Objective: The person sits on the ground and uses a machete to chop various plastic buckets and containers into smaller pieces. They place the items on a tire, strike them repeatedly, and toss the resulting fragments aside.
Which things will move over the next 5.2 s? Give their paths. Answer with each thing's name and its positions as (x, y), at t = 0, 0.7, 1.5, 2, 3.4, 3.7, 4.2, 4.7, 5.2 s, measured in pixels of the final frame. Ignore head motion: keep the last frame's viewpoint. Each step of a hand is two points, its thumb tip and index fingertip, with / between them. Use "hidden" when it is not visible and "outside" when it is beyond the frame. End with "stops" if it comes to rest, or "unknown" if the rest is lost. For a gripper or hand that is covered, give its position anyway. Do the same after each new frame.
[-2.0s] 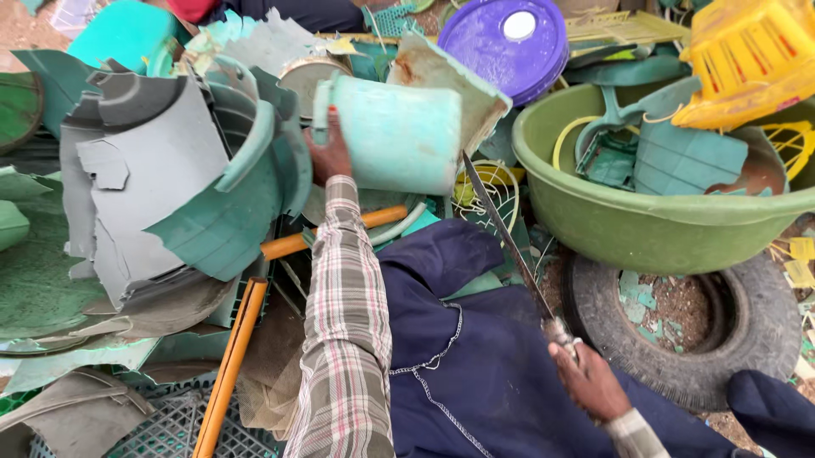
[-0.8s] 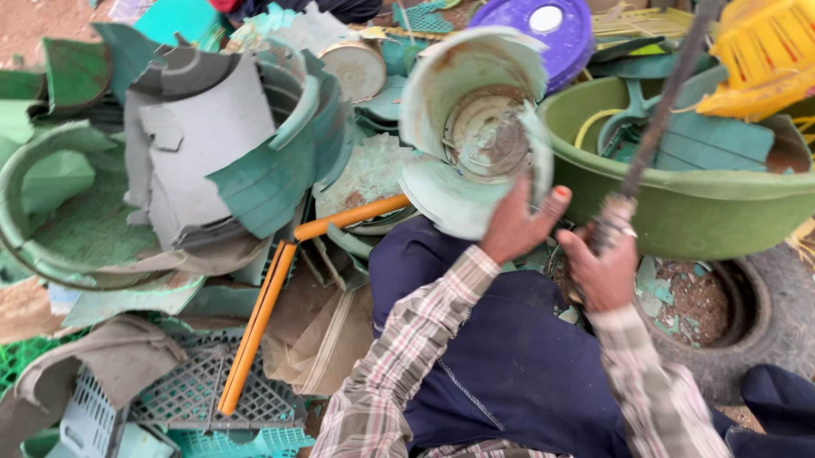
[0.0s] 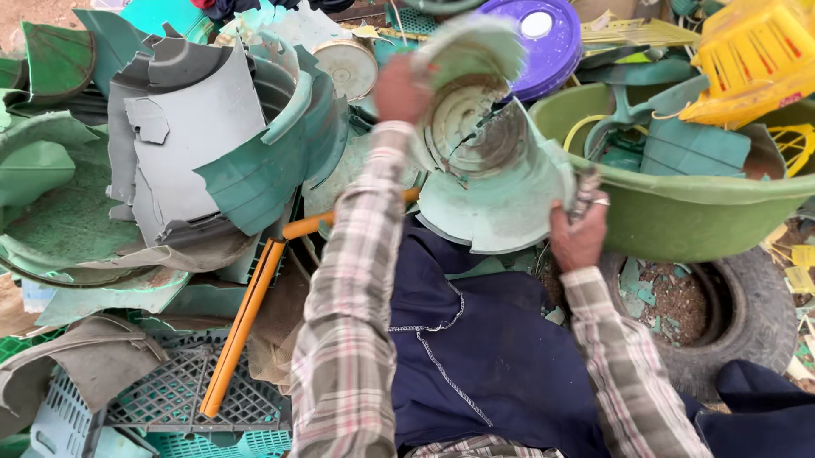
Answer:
machete with wrapped handle: (588, 184) outside (743, 131) (607, 127) (660, 193) (584, 190) (487, 163) (685, 194) (493, 169)
mint green plastic bucket: (484, 140) (492, 22) (462, 103) (489, 104) (489, 135) (467, 127) (467, 132) (472, 140) (464, 151)
left hand: (427, 66)/(428, 59) (457, 79)/(455, 68) (474, 140)/(449, 141) (479, 141)/(458, 141) (414, 167)/(398, 164) (416, 148)/(399, 148) (415, 153)/(401, 144) (422, 155)/(414, 154) (417, 155)/(411, 145)
right hand: (558, 206)/(579, 196) (756, 183)/(738, 178) (658, 115)/(671, 110) (528, 123)/(537, 122) (589, 228)/(589, 222) (554, 270)/(555, 267) (506, 255)/(508, 255) (706, 192)/(674, 183) (517, 235)/(520, 256)

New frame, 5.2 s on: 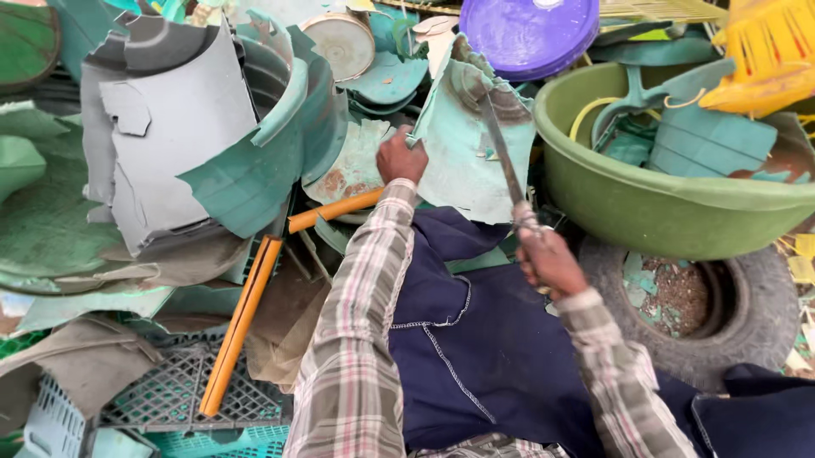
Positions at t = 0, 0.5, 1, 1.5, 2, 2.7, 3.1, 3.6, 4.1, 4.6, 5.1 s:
machete with wrapped handle: (503, 159) (595, 173) (707, 158) (670, 222) (500, 224) (702, 217) (460, 133) (528, 175) (480, 149) (649, 187) (496, 161)
mint green plastic bucket: (471, 137) (487, 120) (438, 73) (454, 100) (452, 95) (455, 101) (458, 110) (465, 129) (453, 97) (447, 100) (443, 104)
left hand: (421, 141)/(415, 130) (403, 109)/(393, 110) (387, 101)/(376, 98) (400, 115)/(389, 112) (400, 121)/(395, 123) (405, 132)/(397, 127) (407, 128)/(396, 126) (397, 126)/(391, 120) (393, 119)/(389, 124) (398, 125)/(391, 125) (386, 123)/(380, 130)
right hand: (526, 229)/(528, 251) (650, 280)/(654, 295) (640, 304)/(646, 291) (659, 241)/(634, 230) (527, 287)/(532, 311) (705, 232)/(672, 198) (478, 188)/(476, 191) (559, 251)/(569, 260) (514, 244)/(505, 267) (577, 188)/(566, 176) (530, 266)/(523, 282)

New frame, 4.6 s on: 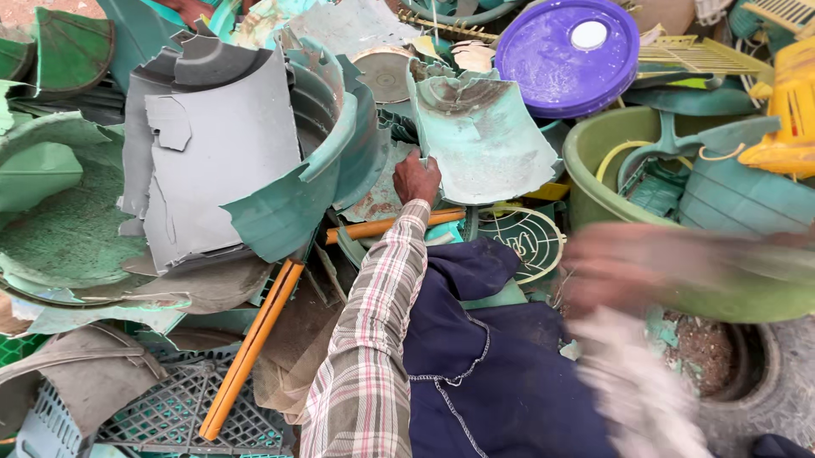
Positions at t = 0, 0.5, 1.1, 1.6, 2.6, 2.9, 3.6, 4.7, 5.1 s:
machete with wrapped handle: (700, 261) (530, 206) (501, 204) (742, 249) (809, 261) (490, 206) hidden hidden hidden
mint green plastic bucket: (481, 137) (477, 141) (490, 177) (467, 165) (441, 161) (438, 170) (424, 160) (420, 148) (420, 148)
flat mint green plastic fragment: hidden hidden hidden hidden (602, 251) (602, 251) (602, 251) (602, 251) (576, 237)
left hand: (430, 158)/(422, 157) (417, 154)/(410, 160) (417, 164)/(391, 154) (400, 156)/(368, 148) (388, 148)/(374, 151) (390, 144)/(379, 148) (371, 145)/(371, 148) (503, 143)/(508, 135) (537, 186)/(537, 174)
right hand: (622, 253)/(609, 236) (558, 318)/(548, 334) (513, 271)/(515, 294) (691, 322)/(656, 307) (730, 311)/(701, 268) (499, 259)/(509, 267) (528, 252)/(527, 251) (776, 384)/(750, 399) outside/(798, 415)

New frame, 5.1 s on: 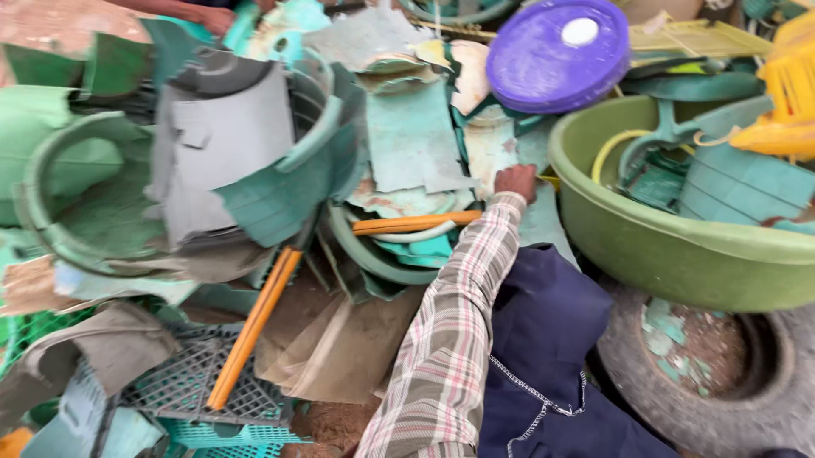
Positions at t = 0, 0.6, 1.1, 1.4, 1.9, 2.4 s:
flat mint green plastic fragment: (541, 219) (480, 164) (460, 160) stops
yellow slotted plastic basket: (783, 95) (783, 95) (783, 95) outside outside outside
left hand: (532, 179)/(533, 167) (405, 105)/(412, 96) (711, 168)/(725, 147) outside outside outside
right hand: outside/(805, 413) outside outside outside outside outside

